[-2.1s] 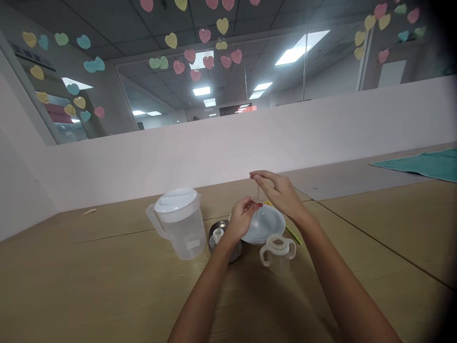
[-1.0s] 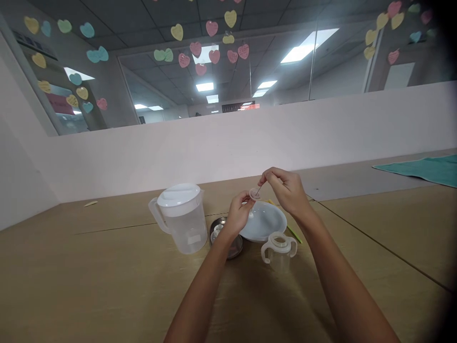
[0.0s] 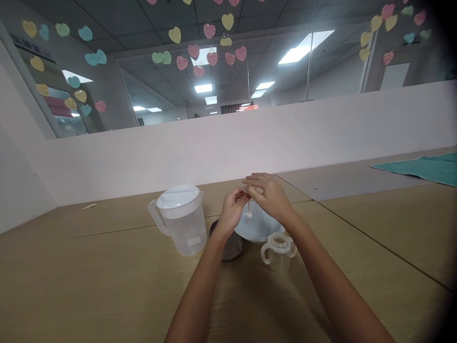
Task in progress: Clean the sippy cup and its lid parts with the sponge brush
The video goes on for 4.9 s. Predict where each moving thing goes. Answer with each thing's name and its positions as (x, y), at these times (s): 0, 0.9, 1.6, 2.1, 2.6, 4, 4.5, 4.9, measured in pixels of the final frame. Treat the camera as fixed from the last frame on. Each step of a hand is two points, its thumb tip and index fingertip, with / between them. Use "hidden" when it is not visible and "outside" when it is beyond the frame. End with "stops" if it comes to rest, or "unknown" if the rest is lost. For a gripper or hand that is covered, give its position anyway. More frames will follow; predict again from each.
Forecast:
thin wire straw brush: (249, 199) (268, 183) (272, 206) (253, 227) stops
clear weighted straw with disc: (248, 202) (255, 199) (252, 199) (250, 199) (272, 207) (279, 240) stops
white lid ring with spout: (218, 232) (218, 232) (218, 232) (218, 232) (218, 232) (224, 216) (257, 197) (256, 194)
left hand: (251, 193)/(255, 190) (255, 203)/(259, 201) (251, 229)/(254, 231) (258, 203)/(257, 200) (280, 214)/(278, 210) (221, 212)/(223, 209) (253, 193)/(252, 195) (245, 188)/(246, 189)
right hand: (249, 186)/(242, 185) (271, 170)/(262, 177) (276, 176)/(273, 182) (276, 190)/(274, 195) (262, 187)/(256, 187) (261, 219)/(255, 198) (249, 201)/(243, 198) (245, 199)/(234, 187)

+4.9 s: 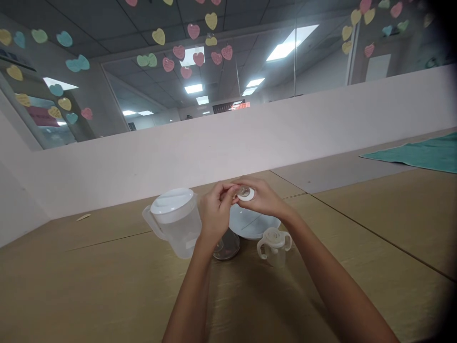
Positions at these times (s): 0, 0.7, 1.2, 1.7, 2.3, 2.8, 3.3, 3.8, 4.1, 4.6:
clear sippy cup with two handles: (274, 248) (274, 248) (274, 248) (274, 248) (274, 248) (266, 247) (263, 250) stops
clear weighted straw with disc: (273, 236) (273, 236) (273, 236) (273, 236) (274, 237) hidden hidden hidden (267, 258) (266, 262)
white lid ring with spout: (246, 193) (241, 196) (245, 193) (244, 195) (267, 203) (269, 219) (263, 237) stops
left hand: (237, 188)/(238, 189) (237, 200)/(240, 193) (240, 199)/(240, 190) (241, 200)/(235, 198) (275, 252)/(277, 224) (273, 256)/(268, 230) (263, 258)/(263, 235) (261, 257)/(266, 231) (262, 256)/(268, 237) (261, 256)/(267, 233)
right hand: (238, 199)/(227, 188) (239, 207)/(230, 183) (241, 201)/(240, 190) (242, 204)/(240, 191) (267, 209)/(261, 202) (274, 218)/(270, 212) (259, 239)/(258, 229) (261, 231)/(253, 222) (253, 230)/(251, 223) (253, 223)/(247, 217)

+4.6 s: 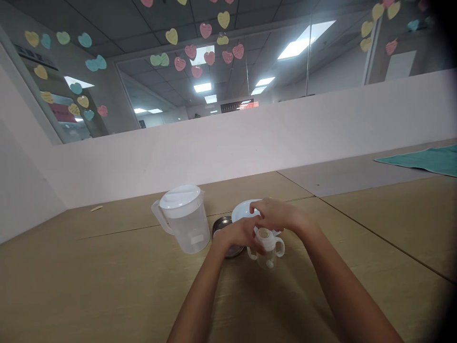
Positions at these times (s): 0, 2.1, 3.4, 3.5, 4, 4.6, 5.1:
clear weighted straw with disc: (270, 261) hidden hidden hidden (259, 256) hidden hidden
clear dome cap: hidden (221, 236) (263, 229) (264, 230) (261, 229) (262, 233) (248, 212)
left hand: (265, 255)/(273, 233) (224, 244)/(226, 232) (269, 239)/(271, 226) (269, 239)/(271, 226) (267, 240)/(270, 226) (266, 246)/(265, 231) (258, 223)/(249, 199)
right hand: (258, 223)/(252, 216) (260, 229)/(254, 211) (259, 241)/(258, 221) (259, 241)/(258, 223) (258, 240)/(259, 229) (252, 243)/(259, 232) (252, 241)/(258, 222)

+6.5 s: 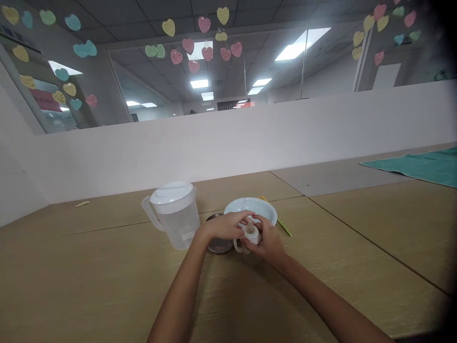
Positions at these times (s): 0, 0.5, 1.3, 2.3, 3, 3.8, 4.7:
clear weighted straw with disc: hidden hidden (247, 252) (247, 253) (247, 238) (247, 218) (259, 192)
white lid ring with spout: (251, 232) (252, 234) (251, 231) (250, 226) (248, 223) (244, 197) (227, 185)
clear dome cap: (244, 225) (248, 227) (249, 225) (249, 221) (245, 217) (240, 193) (221, 184)
left hand: (246, 231)/(259, 215) (252, 240)/(260, 217) (263, 237)/(254, 213) (256, 230)/(257, 210) (250, 222)/(253, 209) (246, 199)/(245, 182) (229, 186)/(224, 171)
right hand: (244, 238)/(252, 217) (243, 240)/(251, 216) (244, 238)/(251, 217) (241, 239)/(250, 216) (241, 238)/(246, 217) (245, 238)/(242, 220) (259, 218)/(256, 204)

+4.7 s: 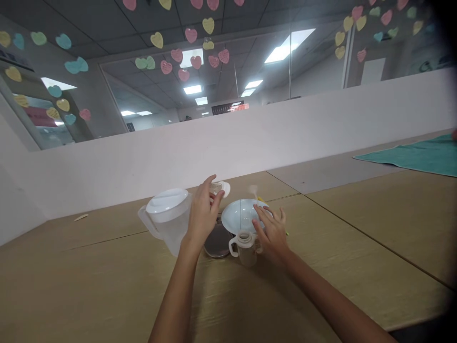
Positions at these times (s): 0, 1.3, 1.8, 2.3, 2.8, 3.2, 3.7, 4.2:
clear weighted straw with disc: (254, 194) (250, 212) stops
white lid ring with spout: (221, 190) (239, 203) (264, 226) (268, 229) (274, 230) (273, 228) (276, 228) (279, 224)
clear dome cap: (216, 190) (235, 203) (261, 222) (267, 225) (272, 225) (273, 224) (275, 222) (277, 221)
left hand: (223, 191)/(218, 176) (244, 203)/(241, 200) (263, 221)/(261, 223) (268, 223)/(263, 221) (273, 222)/(267, 222) (272, 218)/(269, 221) (273, 217)/(272, 223) (280, 222)/(275, 220)
right hand: (256, 220)/(253, 206) (260, 218)/(257, 213) (254, 230)/(259, 214) (257, 232)/(260, 218) (261, 231)/(266, 219) (263, 230)/(266, 218) (267, 226)/(272, 211) (272, 222)/(276, 208)

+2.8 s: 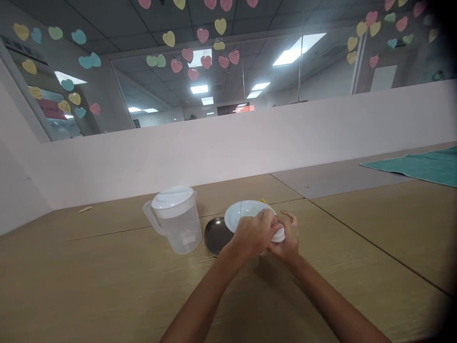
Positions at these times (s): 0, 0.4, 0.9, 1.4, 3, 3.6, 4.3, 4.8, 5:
white lid ring with spout: (278, 232) (277, 230) (281, 231) (284, 226) hidden (267, 220) (264, 222) (255, 225) (255, 225)
clear dome cap: (276, 228) (277, 227) (279, 225) (281, 223) (282, 226) (246, 219) stops
clear pitcher with white lid: (177, 220) (177, 220) (177, 220) (177, 220) (177, 220) (177, 220) (177, 220) (181, 219) (186, 215)
left hand: (277, 224)/(271, 224) (277, 221)/(273, 223) (278, 219)/(277, 225) (285, 225)/(280, 223) (282, 227)/(282, 228) (242, 225)/(243, 213) (154, 195)/(145, 202) (162, 192)/(157, 192) (170, 189)/(161, 188)
right hand: (264, 232)/(270, 221) (266, 232)/(270, 220) (271, 228)/(277, 213) (276, 225)/(281, 211) unknown

